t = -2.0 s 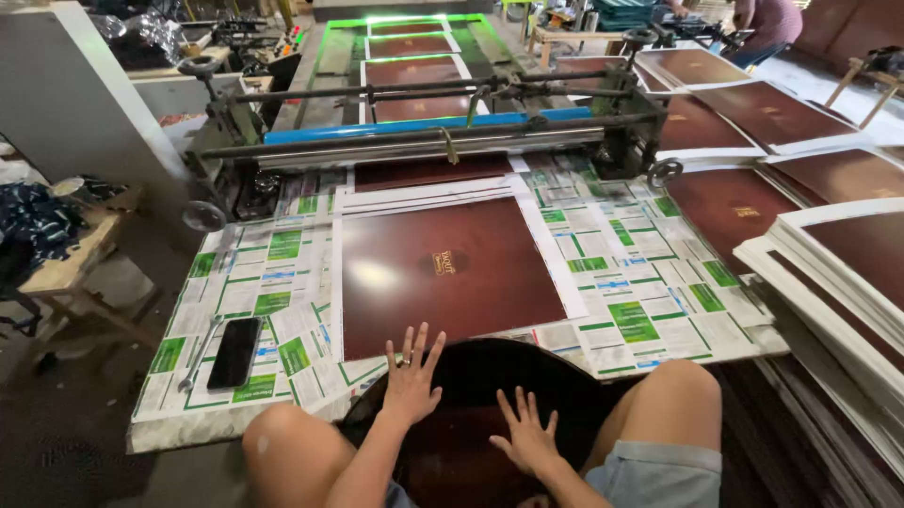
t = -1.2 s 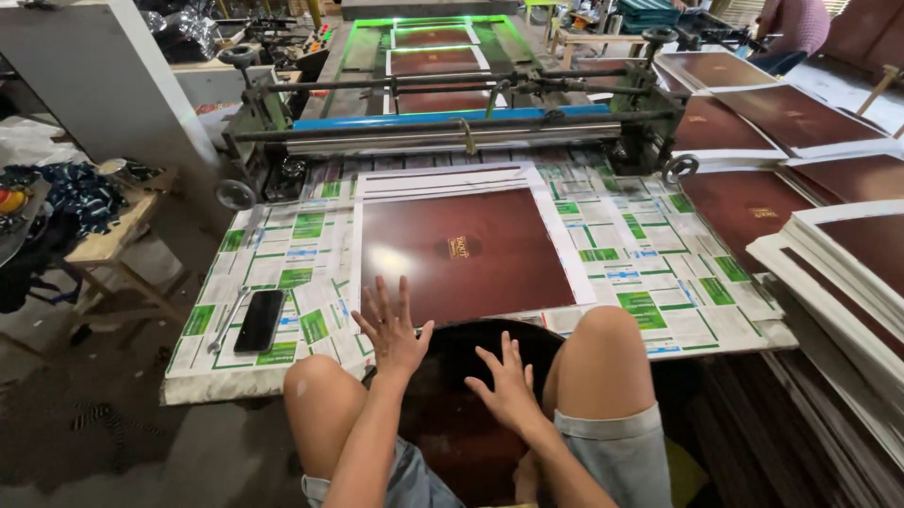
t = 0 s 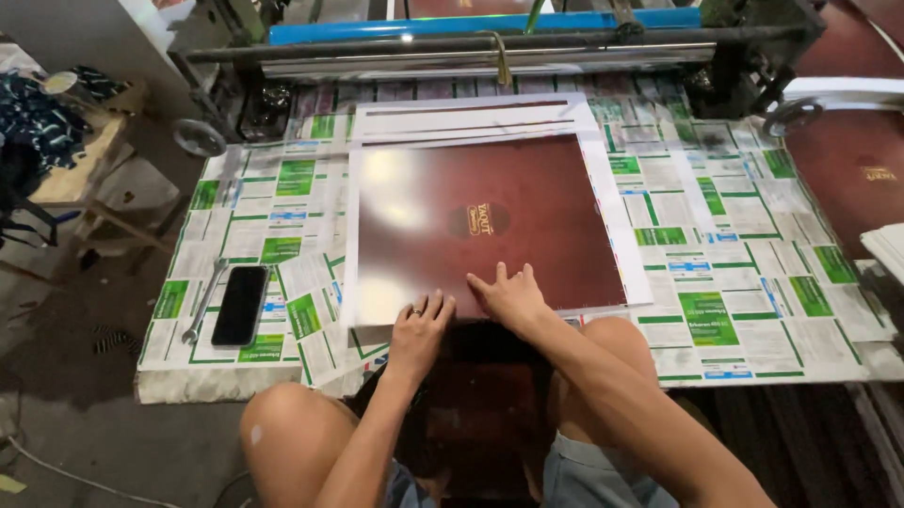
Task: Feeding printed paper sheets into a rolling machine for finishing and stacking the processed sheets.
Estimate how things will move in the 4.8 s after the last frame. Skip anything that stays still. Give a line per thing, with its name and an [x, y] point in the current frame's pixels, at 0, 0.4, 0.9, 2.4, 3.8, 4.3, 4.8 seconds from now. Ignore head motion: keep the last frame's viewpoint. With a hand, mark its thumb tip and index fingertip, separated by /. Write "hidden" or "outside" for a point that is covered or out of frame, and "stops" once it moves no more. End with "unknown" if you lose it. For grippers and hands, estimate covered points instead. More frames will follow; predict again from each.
maroon printed sheet with gold logo: [479, 219] [473, 188] [466, 150] [472, 46] hidden hidden hidden
maroon printed sheet with gold logo: hidden [465, 275] [465, 275] [476, 211] [475, 125] [477, 112] [470, 89]
left hand: [438, 321]/[447, 297] [463, 331]/[458, 286] [457, 355]/[458, 297] [427, 304]/[426, 283] [453, 351]/[464, 296] stops
right hand: [493, 310]/[471, 272] [484, 293]/[482, 254] [478, 250]/[490, 210] [496, 315]/[464, 249] [476, 222]/[488, 185] [472, 221]/[494, 179] [486, 286]/[489, 231]

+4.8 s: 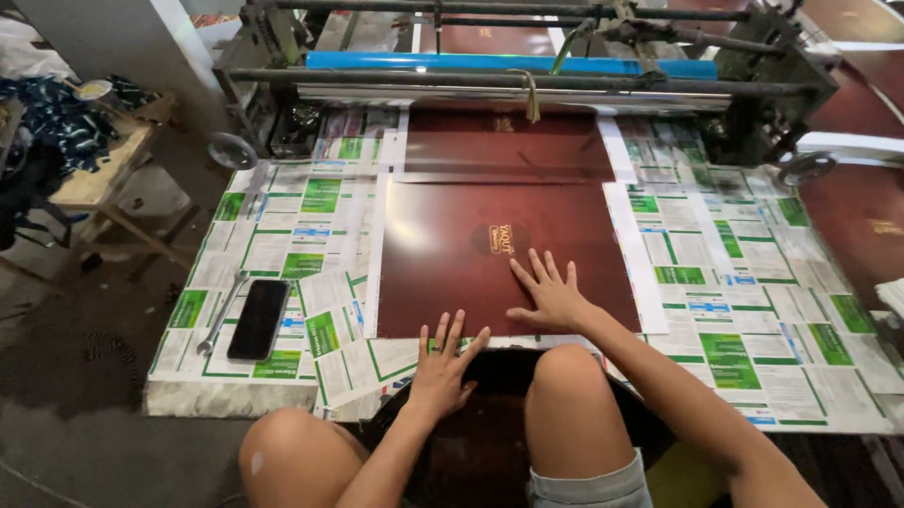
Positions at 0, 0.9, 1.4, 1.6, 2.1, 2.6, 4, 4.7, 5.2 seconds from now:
maroon printed sheet with gold logo: [500, 240] [500, 240] [506, 260] [509, 256] [506, 243] [509, 208] [498, 124] hidden hidden
maroon printed sheet with gold logo: hidden hidden hidden hidden [502, 327] [502, 327] [502, 327] [498, 222] [495, 177]
left hand: [473, 385]/[487, 329] [461, 362]/[463, 320] [460, 358]/[457, 321] [460, 362]/[467, 330] [458, 381]/[478, 338] [460, 377]/[472, 324] [457, 360]/[475, 326] [457, 383]/[476, 333] [459, 381]/[478, 333]
right hand: [509, 316]/[513, 262] [542, 371]/[526, 301] [527, 352]/[526, 311] [540, 332]/[530, 302] [526, 332]/[525, 310] [515, 314]/[523, 278] [519, 355]/[512, 308] [511, 332]/[519, 292] [505, 273]/[520, 233]

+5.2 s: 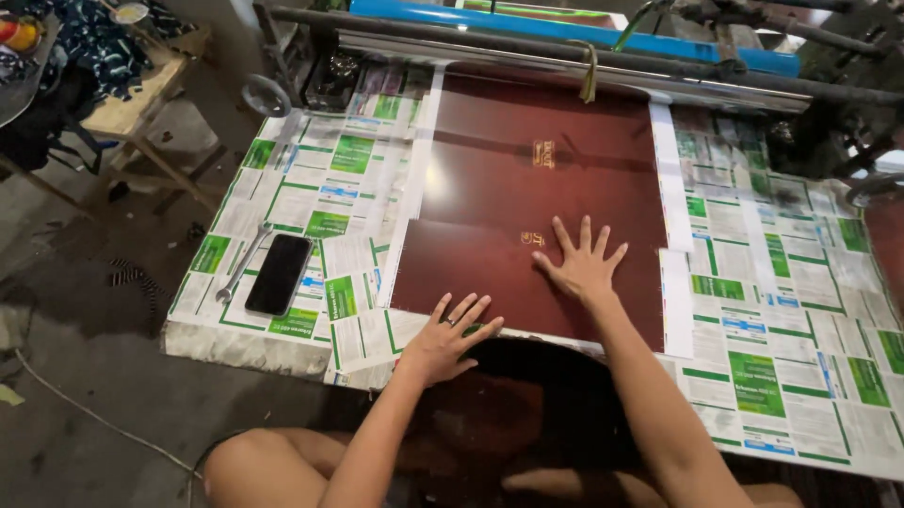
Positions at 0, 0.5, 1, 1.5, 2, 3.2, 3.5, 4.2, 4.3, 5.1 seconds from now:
maroon printed sheet with gold logo: [544, 155] [544, 113] [545, 90] [545, 90] hidden hidden hidden hidden hidden hidden
maroon printed sheet with gold logo: [528, 268] [528, 268] [528, 268] [550, 245] [541, 217] [551, 103] [551, 103] [551, 103] [551, 103] hidden
left hand: [473, 363]/[500, 319] [475, 353]/[502, 314] [473, 356]/[502, 319] [481, 367]/[514, 345] [474, 359]/[501, 317] [461, 337]/[498, 315] [462, 330]/[502, 314] [461, 333]/[499, 314] [456, 333]/[498, 314] [469, 342]/[493, 313]
right hand: [535, 259]/[558, 219] [533, 209]/[558, 176] [525, 328]/[548, 283] [576, 318]/[554, 290] [534, 334]/[553, 294] [519, 290]/[538, 245] [554, 357]/[565, 312] [551, 351]/[561, 310] [549, 342]/[563, 299] [553, 339]/[552, 299]

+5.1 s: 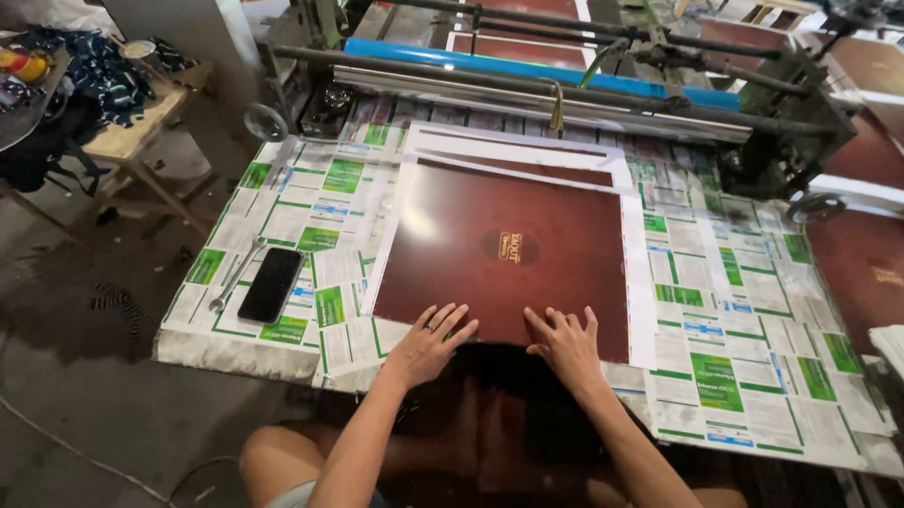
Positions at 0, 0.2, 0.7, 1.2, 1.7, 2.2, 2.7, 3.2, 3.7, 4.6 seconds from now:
maroon printed sheet with gold logo: [510, 247] [510, 247] [507, 244] [509, 237] [513, 199] [515, 156] [520, 114] [520, 114] hidden hidden
maroon printed sheet with gold logo: hidden hidden hidden [499, 315] [499, 315] [499, 315] [499, 315] [505, 247] [506, 235] [511, 199]
left hand: [453, 351]/[474, 321] [461, 348]/[465, 314] [453, 347]/[480, 330] [454, 372]/[479, 337] [457, 369]/[479, 328] [459, 367]/[478, 328] [457, 365]/[477, 330] [453, 351]/[481, 335] [451, 352]/[483, 334] [454, 364]/[479, 326]
right hand: [531, 347]/[529, 308] [531, 350]/[528, 314] [547, 336]/[532, 311] [564, 298]/[557, 289] [510, 316]/[529, 278] [515, 262]/[533, 230] [504, 263]/[529, 229] [535, 343]/[531, 315] [573, 306]/[558, 285] [520, 318]/[537, 284]

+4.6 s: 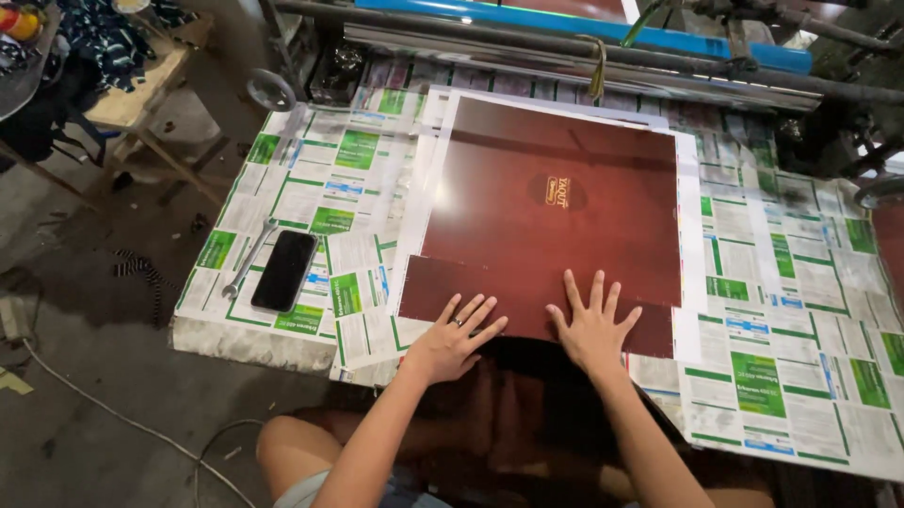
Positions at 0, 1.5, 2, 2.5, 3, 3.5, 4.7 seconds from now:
maroon printed sheet with gold logo: [557, 192] [592, 30] [592, 30] hidden hidden hidden hidden
maroon printed sheet with gold logo: [531, 301] [538, 246] [556, 230] [555, 194] [557, 150] [558, 104] outside
maroon printed sheet with gold logo: hidden hidden hidden [533, 281] [533, 281] [533, 281] [580, 220]
left hand: [477, 357]/[505, 319] [486, 340]/[498, 314] [487, 347]/[517, 345] [481, 356]/[503, 310] [480, 359]/[501, 312] stops
right hand: [549, 309]/[570, 271] [573, 347]/[556, 307] [617, 303]/[587, 272] [552, 311]/[567, 271] [552, 257]/[568, 219] [550, 209]/[572, 176] [595, 309]/[585, 283]

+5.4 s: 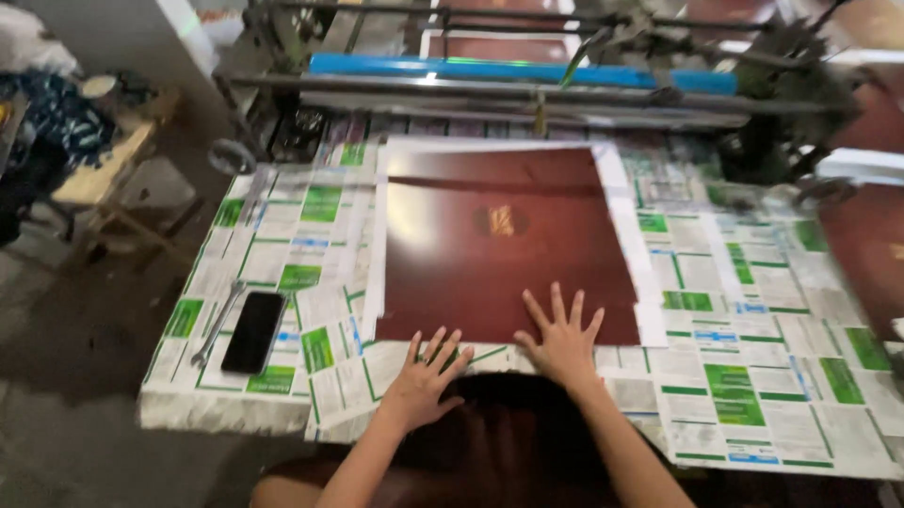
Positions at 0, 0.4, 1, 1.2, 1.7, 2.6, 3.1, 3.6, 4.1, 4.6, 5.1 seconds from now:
maroon printed sheet with gold logo: [501, 220] [509, 177] [519, 118] [519, 118] [519, 118] hidden hidden hidden hidden hidden hidden
maroon printed sheet with gold logo: [497, 329] [497, 329] [497, 329] [497, 329] [504, 270] [494, 188] [496, 151] [448, 133] [448, 133] [448, 133] hidden
maroon printed sheet with gold logo: hidden hidden hidden hidden hidden [505, 261] [505, 261] [505, 261] [515, 260] [511, 226] [501, 171]
left hand: [460, 401]/[470, 348] [459, 402]/[470, 350] [454, 395]/[467, 348] [464, 392]/[472, 352] [464, 406]/[483, 379] [461, 401]/[466, 342] [463, 395]/[465, 339] [460, 399]/[467, 357] [460, 408]/[481, 377] [466, 395]/[463, 332] [463, 389]/[459, 328]
right hand: [515, 338]/[526, 293] [515, 287]/[528, 249] [494, 317]/[515, 267] [515, 363]/[524, 313] [564, 341]/[537, 316] [520, 291]/[533, 251] [513, 252]/[528, 215] [520, 366]/[528, 325] [578, 324]/[550, 301] [523, 343]/[540, 301] [511, 268]/[530, 229]

